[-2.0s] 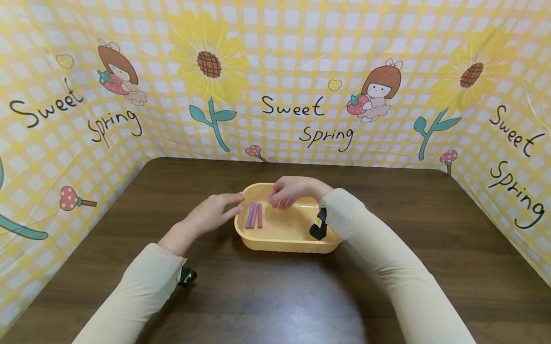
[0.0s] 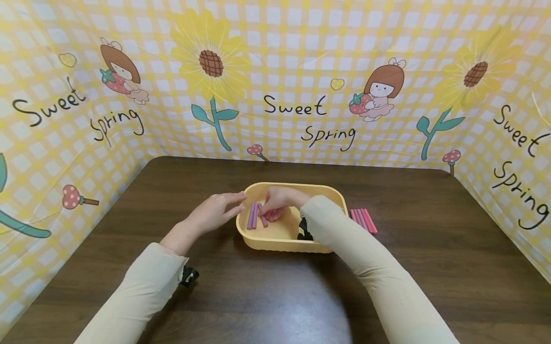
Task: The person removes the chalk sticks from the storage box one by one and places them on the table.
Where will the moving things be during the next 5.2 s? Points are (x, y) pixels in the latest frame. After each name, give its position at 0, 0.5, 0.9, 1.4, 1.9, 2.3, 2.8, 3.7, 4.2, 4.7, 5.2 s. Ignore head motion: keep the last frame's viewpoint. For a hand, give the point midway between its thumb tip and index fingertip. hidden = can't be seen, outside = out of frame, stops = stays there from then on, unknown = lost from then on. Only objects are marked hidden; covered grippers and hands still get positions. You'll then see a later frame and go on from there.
pink chalk stick: (263, 215) (263, 214) (265, 212) (270, 208) (280, 198) (289, 195) (301, 193) (321, 193) (334, 193) (352, 197) (366, 204)
right hand: (254, 216) (256, 214) (256, 210) (260, 205) (270, 196) (279, 193) (291, 190) (310, 190) (323, 191) (340, 194) (354, 201)

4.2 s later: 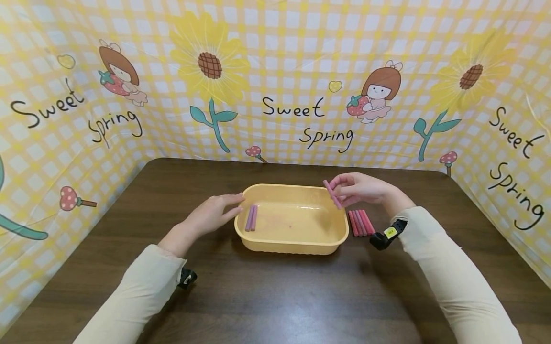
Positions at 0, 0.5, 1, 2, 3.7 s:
pink chalk stick: (332, 194) (350, 198) (364, 204) (373, 219) (372, 221)
right hand: (321, 192) (339, 195) (352, 202) (361, 215) (319, 191)

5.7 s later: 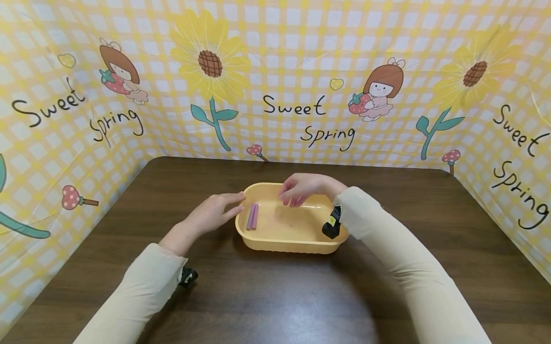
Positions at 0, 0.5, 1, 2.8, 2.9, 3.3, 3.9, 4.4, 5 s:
pinkish-purple chalk stick: (255, 216) (255, 216) (255, 216) (256, 217) (256, 217) (257, 217) (259, 215) (262, 210) (271, 200)
right hand: (272, 198) (262, 205) (256, 210) (250, 215) (250, 214) (247, 217) (249, 217) (252, 208) (260, 199)

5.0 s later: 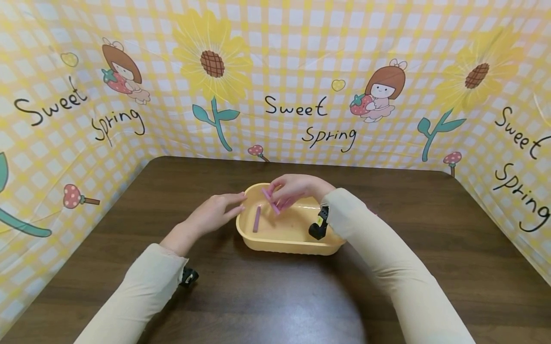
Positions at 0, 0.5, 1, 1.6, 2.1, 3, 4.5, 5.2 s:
pinkish-purple chalk stick: (272, 201) (282, 198) (293, 197) (309, 195) (322, 195) (350, 199) (380, 218) (380, 221)
right hand: (261, 199) (270, 195) (281, 193) (296, 191) (310, 191) (338, 195) (368, 214) (368, 218)

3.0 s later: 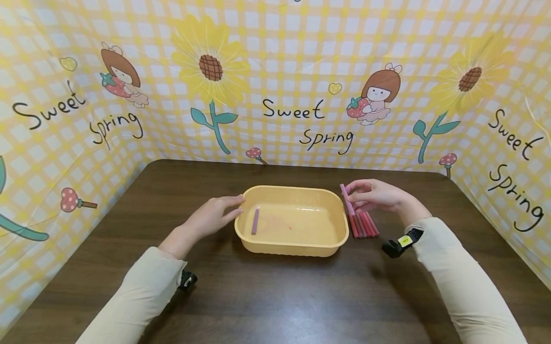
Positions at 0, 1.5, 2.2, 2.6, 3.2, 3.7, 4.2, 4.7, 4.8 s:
pinkish-purple chalk stick: (348, 200) (377, 219) stops
right hand: (336, 196) (366, 216) (365, 219) (366, 216) (353, 200) (332, 195) (306, 194) (285, 198) (280, 199)

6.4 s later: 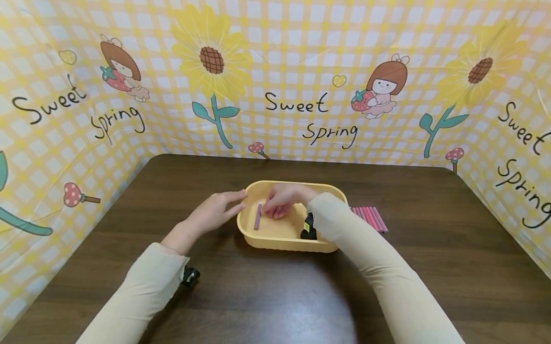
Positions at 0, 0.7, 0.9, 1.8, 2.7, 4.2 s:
purple chalk stick: (257, 217) (257, 217) (258, 216) (265, 212) (276, 204) hidden
right hand: (257, 211) (251, 214) (250, 214) (254, 210) (263, 200) unknown

